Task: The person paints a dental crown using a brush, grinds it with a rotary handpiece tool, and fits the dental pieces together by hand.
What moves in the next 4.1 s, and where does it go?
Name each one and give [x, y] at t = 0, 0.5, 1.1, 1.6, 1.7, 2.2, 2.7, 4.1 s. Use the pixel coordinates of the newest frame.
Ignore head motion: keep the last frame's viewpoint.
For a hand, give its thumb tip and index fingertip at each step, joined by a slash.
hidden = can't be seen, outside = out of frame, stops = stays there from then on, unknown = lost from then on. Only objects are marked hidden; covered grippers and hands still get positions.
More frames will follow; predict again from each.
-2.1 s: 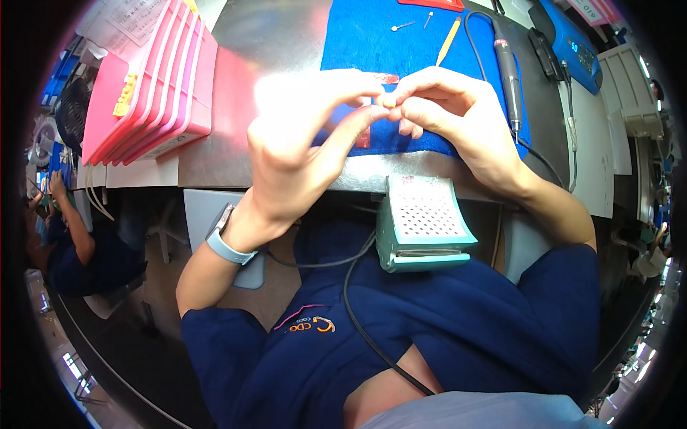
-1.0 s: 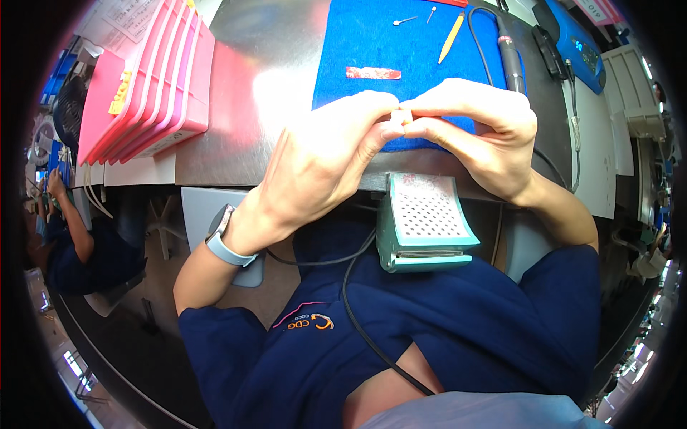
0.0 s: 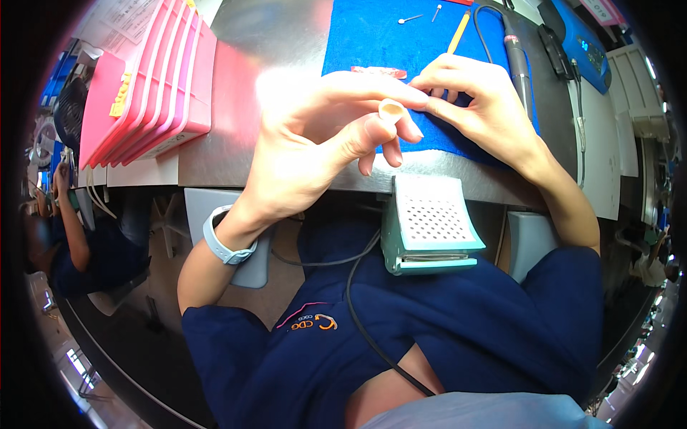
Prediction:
small ivory dental crown: [391, 109] [401, 111] [403, 112] [384, 100] [380, 93] [398, 108] [402, 121] [396, 126]
gray corded rotary handpiece: [520, 73] [520, 73] [520, 73] [529, 79] [566, 73] [522, 91] [511, 121] [511, 149]
left hand: [389, 122]/[412, 101] [393, 131]/[401, 100] [396, 131]/[404, 102] [378, 117]/[389, 93] [377, 110]/[385, 82] [396, 122]/[395, 94] [394, 133]/[393, 108] [386, 134]/[383, 118]
right hand: [421, 103]/[415, 89] [432, 126]/[420, 90] [493, 52]/[501, 53] [533, 80]/[538, 100] [575, 78]/[565, 97] [509, 82]/[450, 68] [470, 122]/[436, 112] [435, 142]/[416, 127]

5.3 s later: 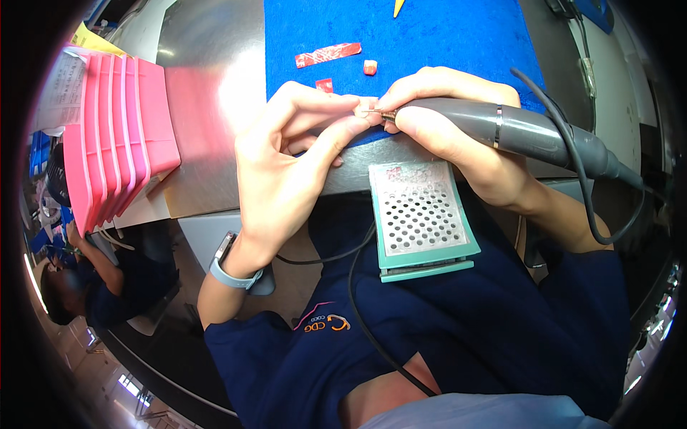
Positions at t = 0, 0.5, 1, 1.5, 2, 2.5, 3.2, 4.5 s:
gray corded rotary handpiece: [507, 129] [507, 132] [506, 129] [514, 119] stops
right hand: [415, 117]/[386, 110] [416, 121]/[384, 114] [418, 120]/[384, 113] [427, 103]/[390, 99] [429, 106]/[391, 99] [431, 103]/[392, 95] [428, 107]/[389, 99] [429, 110]/[391, 105]

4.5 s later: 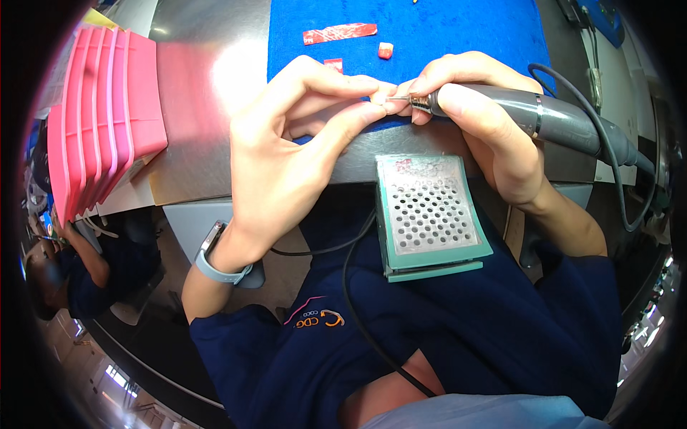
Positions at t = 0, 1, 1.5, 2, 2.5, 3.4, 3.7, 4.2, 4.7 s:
gray corded rotary handpiece: [537, 117] [538, 117] [534, 118] [537, 121] [539, 115] [522, 134] [524, 137] [527, 136] [531, 128]
right hand: [453, 102]/[410, 92] [453, 98]/[414, 92] [451, 99]/[410, 92] [451, 103]/[410, 95] [463, 92]/[412, 84] [430, 116]/[397, 103] [436, 117]/[402, 102] [441, 117]/[403, 101] [450, 107]/[408, 96]

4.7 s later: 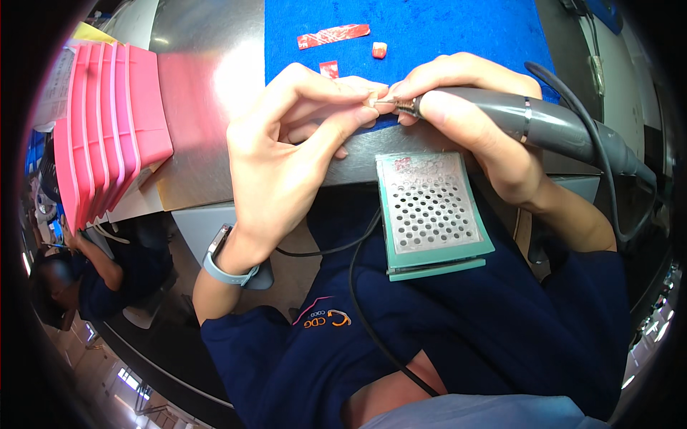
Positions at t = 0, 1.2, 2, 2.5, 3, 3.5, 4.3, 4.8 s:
small ivory dental crown: [371, 100] [359, 92] [362, 97] [359, 100] [361, 101] [360, 95] [369, 103] [370, 105]
gray corded rotary handpiece: [527, 121] [533, 107] [521, 120] [516, 120] [519, 118] [534, 111] [524, 119] [524, 116]
left hand: [360, 114]/[353, 98] [348, 96]/[359, 78] [349, 105]/[355, 87] [346, 105]/[355, 87] [347, 106]/[357, 88] [349, 101]/[356, 80] [365, 120]/[358, 90] [366, 123]/[358, 90]
right hand: [442, 105]/[399, 96] [459, 90]/[406, 82] [436, 106]/[396, 95] [430, 108]/[391, 96] [436, 105]/[396, 96] [453, 90]/[405, 84] [437, 110]/[396, 95] [441, 109]/[398, 94]

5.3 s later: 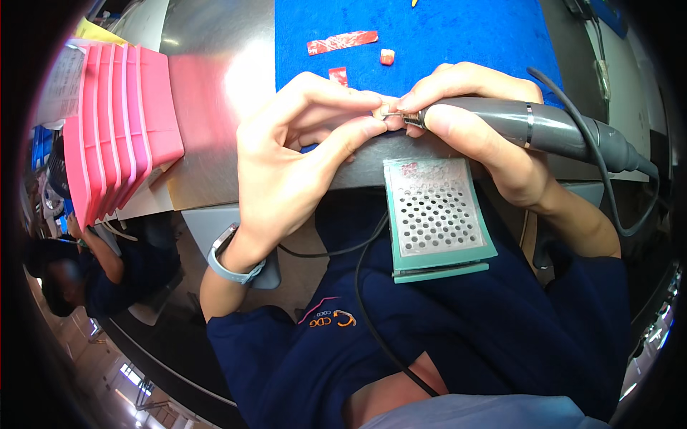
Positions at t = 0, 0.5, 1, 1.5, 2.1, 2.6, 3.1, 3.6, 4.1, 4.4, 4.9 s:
small ivory dental crown: [381, 113] [386, 97] [417, 119] [415, 100] [414, 97] [415, 103] [419, 100] [414, 101] stops
gray corded rotary handpiece: [530, 125] [535, 108] [555, 136] [565, 119] [561, 117] [564, 115] [564, 125] [559, 122] [567, 119] [565, 116] [557, 118]
left hand: [373, 125]/[369, 99] [383, 110]/[376, 88] [408, 128]/[404, 116] [398, 109]/[397, 98] [399, 106]/[395, 96] [396, 115]/[392, 104] stops
right hand: [446, 117]/[405, 107] [452, 90]/[413, 82] [469, 112]/[445, 106] [457, 91]/[434, 85] [462, 90]/[437, 87] [455, 96]/[433, 90] [454, 95]/[434, 91] [454, 97]/[436, 93] [458, 98]/[436, 95] [454, 96]/[432, 96] [449, 93]/[433, 92]

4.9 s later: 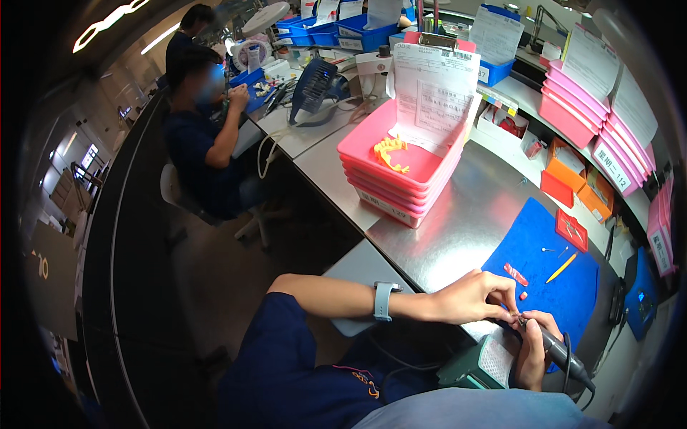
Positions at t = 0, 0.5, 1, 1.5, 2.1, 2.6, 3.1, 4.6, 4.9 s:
small ivory dental crown: [514, 319] [515, 317] [511, 315] [508, 314] [507, 313] [520, 265] [519, 291] [521, 309] [517, 314]
small red and cream tooth die: [524, 296] [524, 296] [524, 296] [524, 296] [524, 296] [524, 296] [524, 296] [527, 312] [519, 316]
gray corded rotary handpiece: [558, 352] [560, 348] [554, 349] [553, 349] [551, 347] [573, 325] [574, 296] [571, 303] [571, 303]
left hand: [507, 316]/[508, 312] [507, 316]/[508, 311] [503, 319]/[507, 315] [503, 314]/[508, 308] [502, 315]/[507, 307] [509, 263]/[517, 259] [518, 289]/[525, 282] [514, 306]/[517, 306] [511, 312]/[515, 311]
right hand: [529, 323]/[523, 319] [528, 322]/[522, 318] [523, 323]/[516, 320] [530, 323]/[522, 317] [525, 325]/[516, 316] [572, 310]/[545, 322] [562, 299]/[569, 298] [527, 322]/[532, 307] [521, 325]/[525, 310]

